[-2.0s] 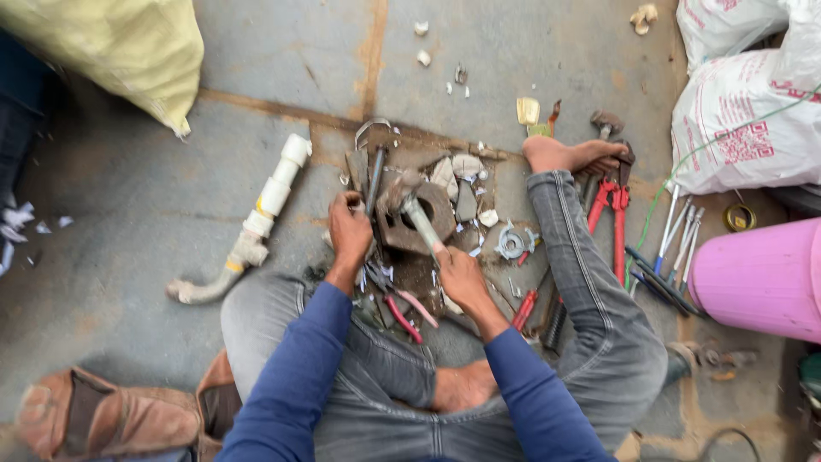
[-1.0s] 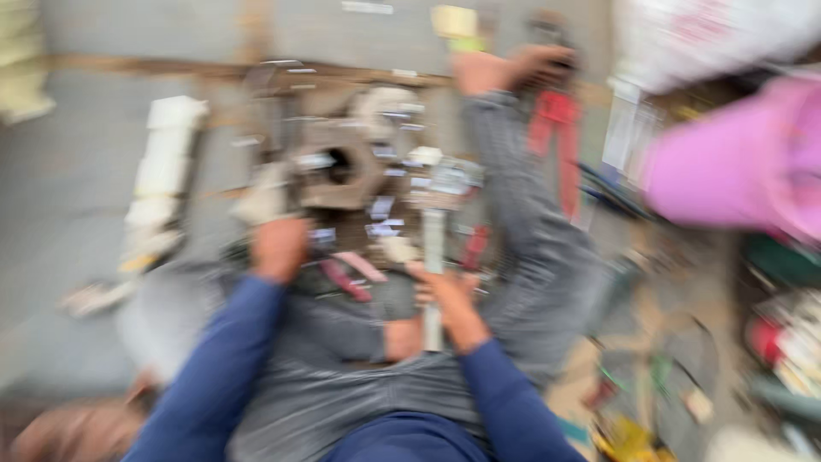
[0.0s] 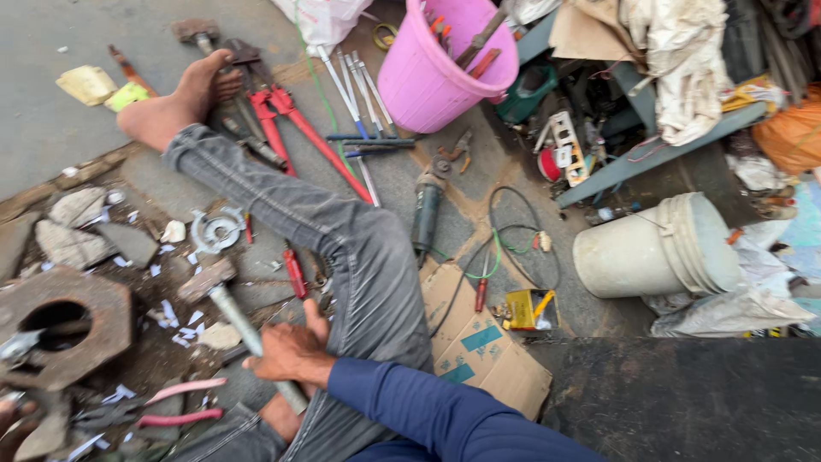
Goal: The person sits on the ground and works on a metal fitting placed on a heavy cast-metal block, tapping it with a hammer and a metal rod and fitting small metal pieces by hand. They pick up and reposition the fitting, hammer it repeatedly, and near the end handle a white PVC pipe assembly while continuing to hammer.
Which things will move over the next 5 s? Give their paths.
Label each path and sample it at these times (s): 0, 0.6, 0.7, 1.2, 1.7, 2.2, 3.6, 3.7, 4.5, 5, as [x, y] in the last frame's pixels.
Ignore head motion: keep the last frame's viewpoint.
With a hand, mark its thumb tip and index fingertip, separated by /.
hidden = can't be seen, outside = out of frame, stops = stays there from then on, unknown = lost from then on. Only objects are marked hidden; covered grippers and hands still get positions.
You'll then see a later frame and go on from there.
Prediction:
small silver metal fitting: [18, 346] [18, 346] [18, 346] [26, 324] [59, 300] [73, 300] [143, 282] [200, 258] [557, 280] [563, 353]
small broken metal fragment: hidden outside outside [8, 360] [5, 349] [2, 337] [31, 340] [23, 347] hidden hidden
right hand: [247, 364]/[269, 341] [176, 362]/[188, 327] [156, 352]/[162, 324] [61, 320]/[21, 307] [81, 289]/[63, 285] [104, 292]/[81, 285] [165, 287]/[157, 266] [217, 266]/[212, 243] [557, 285]/[561, 273] [572, 346]/[574, 342]

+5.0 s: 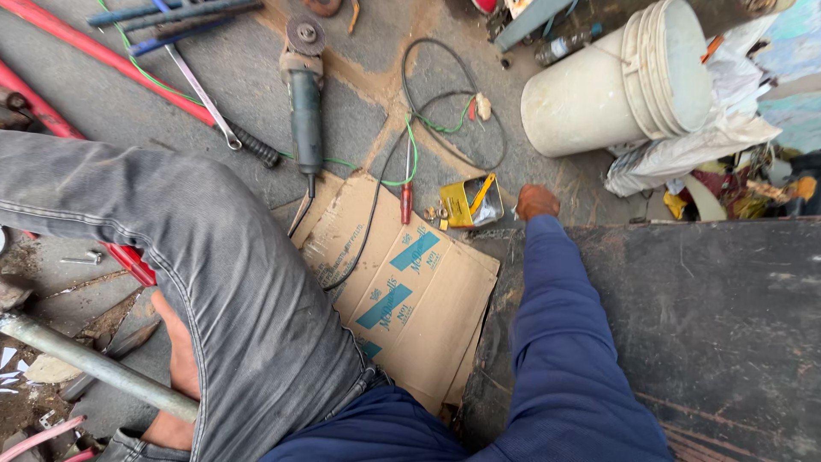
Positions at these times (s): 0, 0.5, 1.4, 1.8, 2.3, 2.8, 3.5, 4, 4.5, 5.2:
left hand: [159, 321]/[193, 295] outside outside outside outside outside outside outside outside outside
right hand: [524, 203]/[527, 196] [490, 89]/[500, 81] [132, 195]/[114, 195] [163, 184]/[146, 166] [21, 281]/[8, 278] [44, 313]/[31, 307] [64, 328]/[55, 320] [93, 310]/[94, 297] [69, 316]/[58, 297] [124, 286]/[132, 241]

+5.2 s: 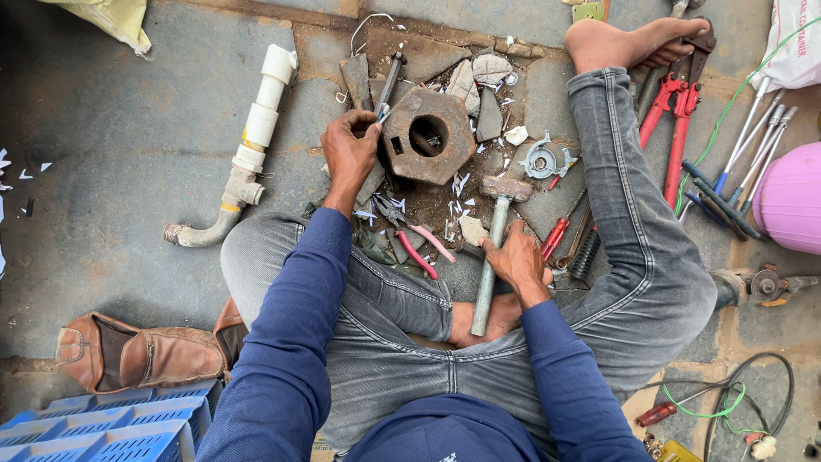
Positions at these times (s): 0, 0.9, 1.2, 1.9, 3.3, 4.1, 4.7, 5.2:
small broken metal fragment: [382, 115] [403, 123] [403, 130] [386, 122] hidden [444, 210] [429, 167] [417, 145]
tiny metal scrap: hidden hidden hidden hidden hidden [456, 207] [432, 191] [448, 189]
left hand: [376, 127]/[374, 117] [393, 124]/[388, 111] [393, 125]/[387, 110] [386, 123]/[374, 110] [382, 132]/[394, 122] [448, 218]/[452, 200] [423, 150]/[429, 154] [412, 137]/[418, 141]
right hand: [482, 242]/[511, 232] [482, 241]/[512, 229] [481, 241]/[511, 230] [481, 242]/[510, 231] [456, 248]/[457, 236] [449, 217]/[462, 205] [426, 200]/[437, 182] [442, 192]/[451, 187]

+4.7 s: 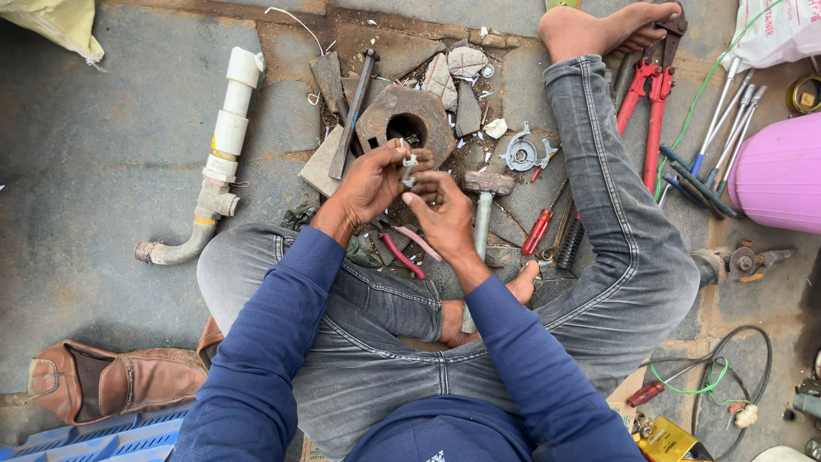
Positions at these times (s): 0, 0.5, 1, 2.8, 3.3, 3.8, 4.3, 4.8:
hammer with a metal pipe handle: [480, 244] [480, 244] [480, 244] [480, 244] [480, 244] [478, 239] [504, 235] [451, 142]
small broken metal fragment: [408, 164] [396, 142] [387, 127] hidden [353, 124] [370, 116] stops
tiny metal scrap: [413, 189] [428, 186] [451, 194] hidden hidden hidden hidden hidden
left hand: [401, 147]/[407, 151] [388, 134]/[395, 138] [371, 121]/[373, 120] [296, 144]/[294, 136] [344, 113]/[343, 104] [367, 102]/[363, 94] [374, 107]/[372, 95] [315, 86]/[331, 71]
right hand: [407, 197]/[418, 179] [422, 190]/[431, 183] [443, 199]/[453, 192] [710, 413]/[736, 417] [506, 249]/[516, 225] [467, 236]/[479, 230] [486, 230]/[489, 222] [455, 154]/[462, 99]

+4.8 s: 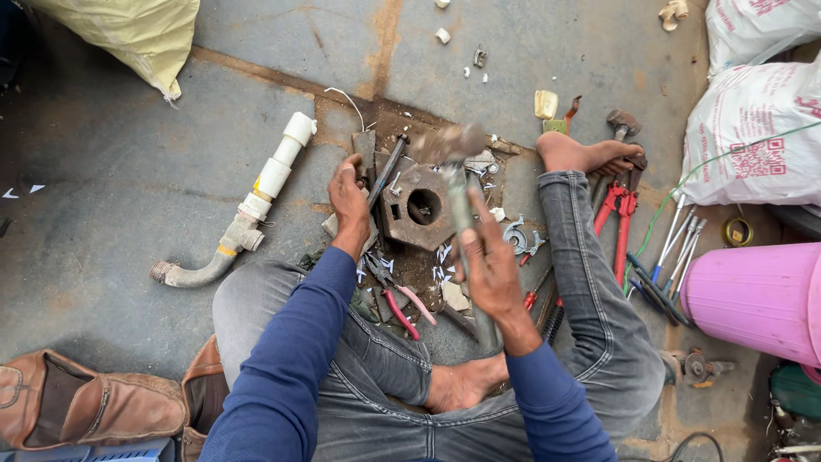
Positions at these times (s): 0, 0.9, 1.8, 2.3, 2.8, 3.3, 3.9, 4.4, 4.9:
hammer with a metal pipe handle: [464, 225] [479, 215] [457, 220] [517, 206] [458, 229] [432, 227] [465, 337] [459, 345] [454, 340]
left hand: [347, 158]/[361, 149] [317, 167]/[332, 151] [308, 164]/[324, 149] [304, 162]/[321, 145] [312, 152]/[324, 143] [309, 152]/[327, 141] [397, 207]/[396, 189] [386, 187]/[387, 185] [379, 182]/[380, 179]
right hand: [464, 235]/[475, 192] [488, 247]/[498, 207] [451, 235]/[459, 200] [513, 238]/[522, 195] [461, 235]/[462, 203] [435, 235]/[434, 206] [472, 329]/[468, 309] [461, 334]/[457, 315] [452, 329]/[452, 312]

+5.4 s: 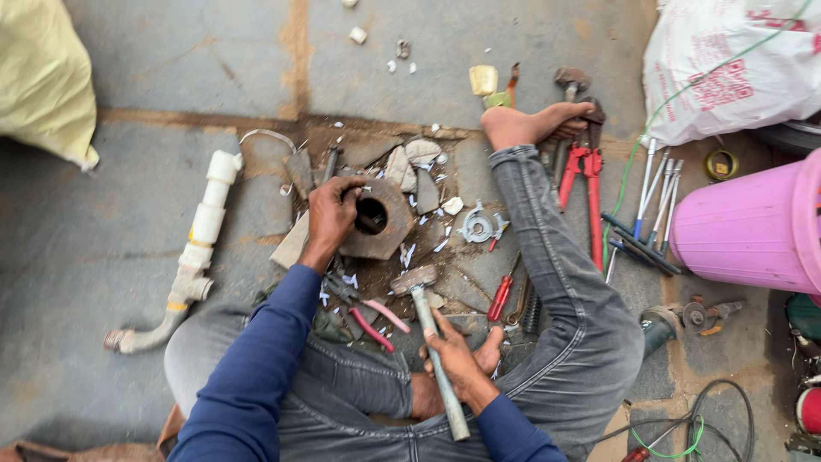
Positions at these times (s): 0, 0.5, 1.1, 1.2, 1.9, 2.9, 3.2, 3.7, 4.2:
left hand: [358, 186]/[362, 177] [370, 118]/[362, 93] [289, 167]/[289, 158] [300, 166]/[301, 158] [314, 162]/[316, 156] [318, 159]/[320, 152] [318, 160]/[322, 153] [321, 157]/[324, 150] [343, 171]/[339, 157]
right hand: [426, 331]/[432, 309] [417, 330]/[421, 307] [427, 283]/[431, 266] [420, 261]/[419, 247] [388, 223]/[393, 229] [391, 220]/[395, 213] [395, 222]/[397, 217] [392, 213]/[394, 211] [409, 221]/[401, 218]

